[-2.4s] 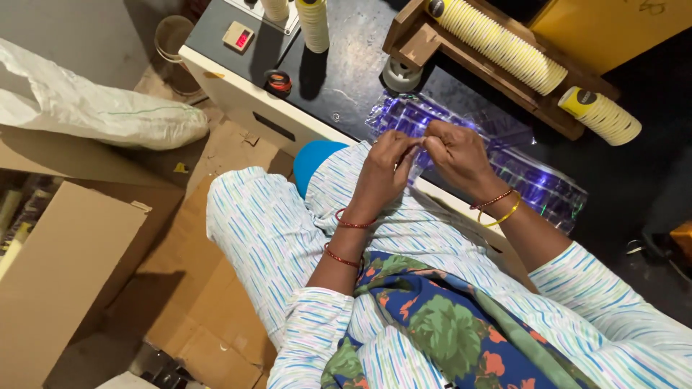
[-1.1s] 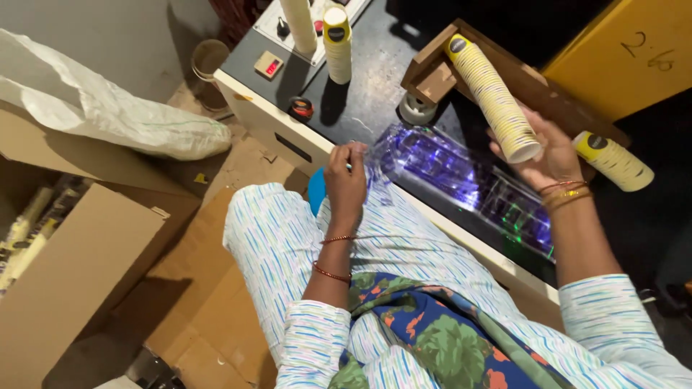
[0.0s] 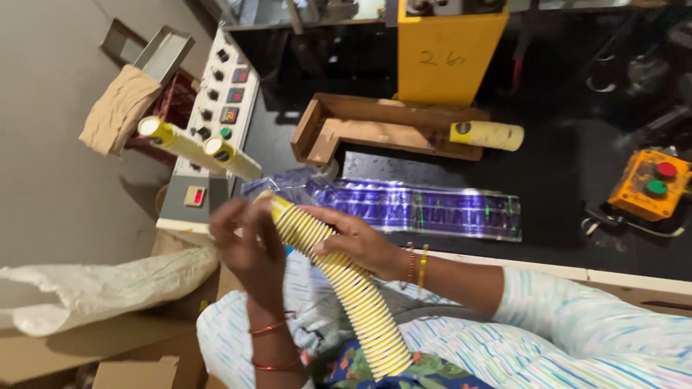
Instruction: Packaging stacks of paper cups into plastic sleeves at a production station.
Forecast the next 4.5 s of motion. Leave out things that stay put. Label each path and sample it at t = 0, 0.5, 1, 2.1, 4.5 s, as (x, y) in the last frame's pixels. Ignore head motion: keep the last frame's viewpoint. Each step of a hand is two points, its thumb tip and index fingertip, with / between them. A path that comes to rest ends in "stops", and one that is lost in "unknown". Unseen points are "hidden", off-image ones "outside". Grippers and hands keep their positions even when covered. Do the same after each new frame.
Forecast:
long stack of yellow paper cups: (344, 279) (322, 305) (312, 278) (417, 251) outside
clear plastic sleeve with purple print: (283, 186) (308, 291) (341, 285) (426, 244) outside
left hand: (264, 212)/(265, 206) (363, 325)/(359, 317) (366, 298)/(325, 272) (315, 281)/(317, 273) (154, 319)/(128, 326)
right hand: (323, 253)/(301, 219) (406, 346)/(360, 300) (350, 288)/(367, 283) (324, 264)/(315, 259) (463, 144)/(467, 125)

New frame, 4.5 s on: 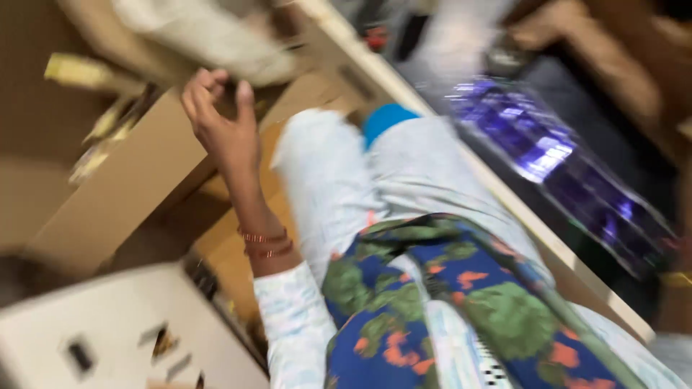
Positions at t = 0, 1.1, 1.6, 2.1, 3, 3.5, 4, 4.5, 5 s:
long stack of yellow paper cups: hidden hidden hidden hidden (651, 20) (653, 19) (667, 14) (675, 8) outside
left hand: (245, 88)/(219, 77) (417, 119)/(414, 114) (411, 117)/(407, 112) (426, 114)/(422, 111) (435, 112)/(432, 109) (435, 114)/(432, 110) (436, 113)/(431, 111) (435, 113)/(431, 111) (443, 104)/(438, 103)

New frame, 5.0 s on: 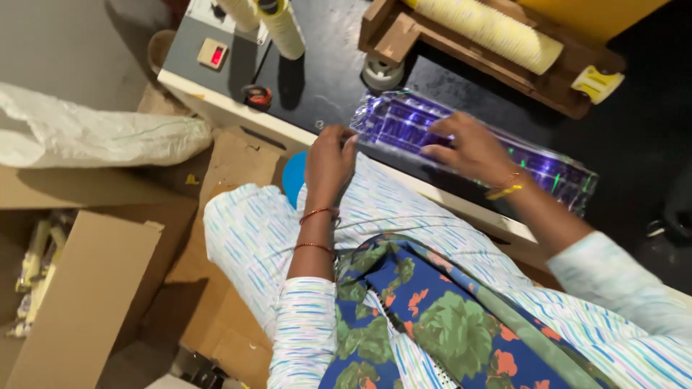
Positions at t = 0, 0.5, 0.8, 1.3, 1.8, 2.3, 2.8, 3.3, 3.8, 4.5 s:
long stack of yellow paper cups: (487, 30) (487, 30) (487, 30) (487, 30) (487, 30) (487, 30) (487, 30) (487, 30) (487, 30) (459, 26)
clear plastic sleeve with purple print: hidden (470, 150) (472, 148) (457, 163) (401, 158) (308, 125) (410, 161) (414, 164) (419, 167) (344, 153)
left hand: (354, 138)/(349, 138) (356, 139)/(351, 138) (361, 138)/(356, 137) (383, 136)/(379, 132) (304, 127)/(306, 123) (259, 131)/(253, 127) (372, 160)/(374, 156) (401, 157)/(385, 163) (408, 152)/(410, 133) (310, 125)/(314, 128)
right hand: (433, 148)/(440, 128) (402, 151)/(414, 144) (402, 154)/(415, 147) (423, 177)/(433, 138) (493, 140)/(502, 114) (491, 126)/(497, 108) (395, 146)/(386, 123) (399, 149)/(412, 134) (421, 146)/(425, 146) (508, 58)/(532, 28)

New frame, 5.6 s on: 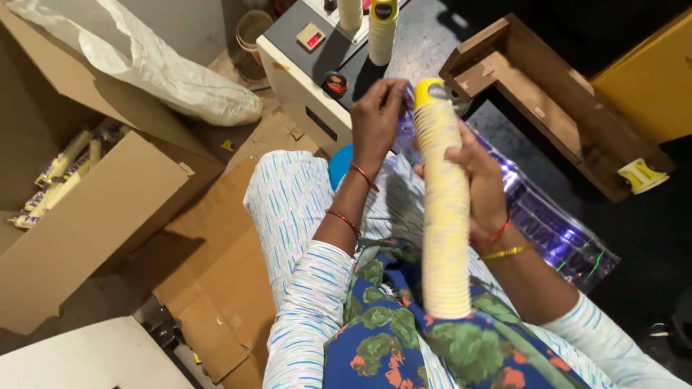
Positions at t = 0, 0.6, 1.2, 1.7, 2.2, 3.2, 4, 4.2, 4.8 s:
long stack of yellow paper cups: (444, 200) (475, 204) (434, 141) (426, 155) (435, 143) (504, 182) (503, 191) (495, 179) (606, 93)
clear plastic sleeve with purple print: (407, 124) (442, 143) (425, 154) (419, 165) (428, 155) (455, 173) (463, 178) (468, 170) (575, 87)
left hand: (407, 85)/(407, 84) (449, 233)/(452, 217) (506, 260)/(513, 241) outside/(566, 352) unknown
right hand: (460, 146)/(433, 120) (464, 249)/(454, 191) (454, 190)/(450, 157) (440, 186)/(449, 199) (457, 170)/(457, 175) (513, 251)/(506, 249) (492, 211)/(485, 189) (533, 197)/(529, 173) (451, 175)/(451, 168)

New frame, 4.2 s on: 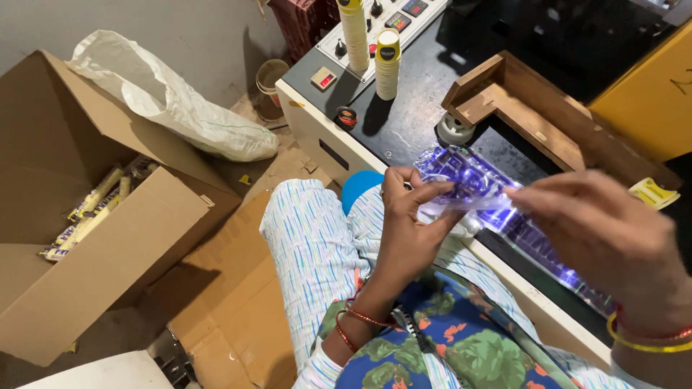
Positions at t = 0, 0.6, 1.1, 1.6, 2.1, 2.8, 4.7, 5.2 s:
long stack of yellow paper cups: (460, 192) (552, 119) (489, 210) (482, 263) (495, 281) (497, 277) (514, 255) (111, 245)
clear plastic sleeve with purple print: (460, 194) (552, 119) (489, 210) (478, 259) (495, 281) (497, 277) (514, 255) (111, 245)
left hand: (464, 214)/(453, 185) (422, 189)/(427, 181) (497, 245)/(488, 226) (459, 230)/(453, 215) (473, 245)/(461, 257) (462, 256)/(458, 255) (513, 289)/(507, 233) (168, 217)/(133, 211)
right hand: (520, 217)/(513, 194) (448, 201)/(447, 194) (503, 236)/(518, 223) (484, 237)/(480, 219) (496, 245)/(495, 220) (487, 231)/(488, 208) (539, 187)/(540, 185) unknown

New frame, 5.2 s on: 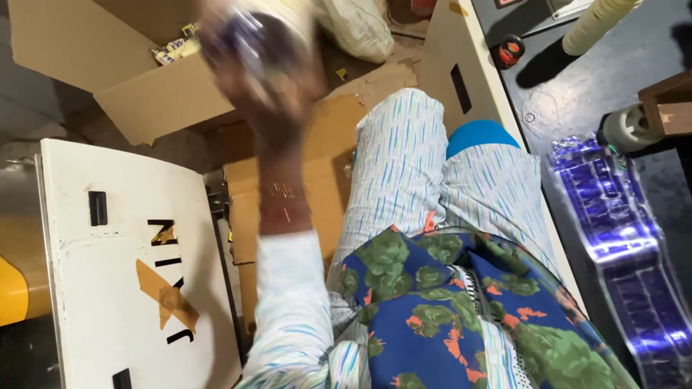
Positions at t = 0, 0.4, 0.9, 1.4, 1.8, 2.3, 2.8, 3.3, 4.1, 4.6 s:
clear plastic sleeve with purple print: hidden hidden hidden hidden (685, 263) (685, 263) (679, 260) (687, 264) (601, 143) (687, 194)
left hand: (322, 44)/(297, 17) (481, 64)/(479, 47) (598, 169)/(589, 154) (593, 167)/(587, 155) (603, 162)/(596, 156) (609, 158)/(601, 154) (623, 160)/(611, 155) (651, 163)/(632, 161) (604, 113)/(599, 108) (661, 144)/(653, 149)

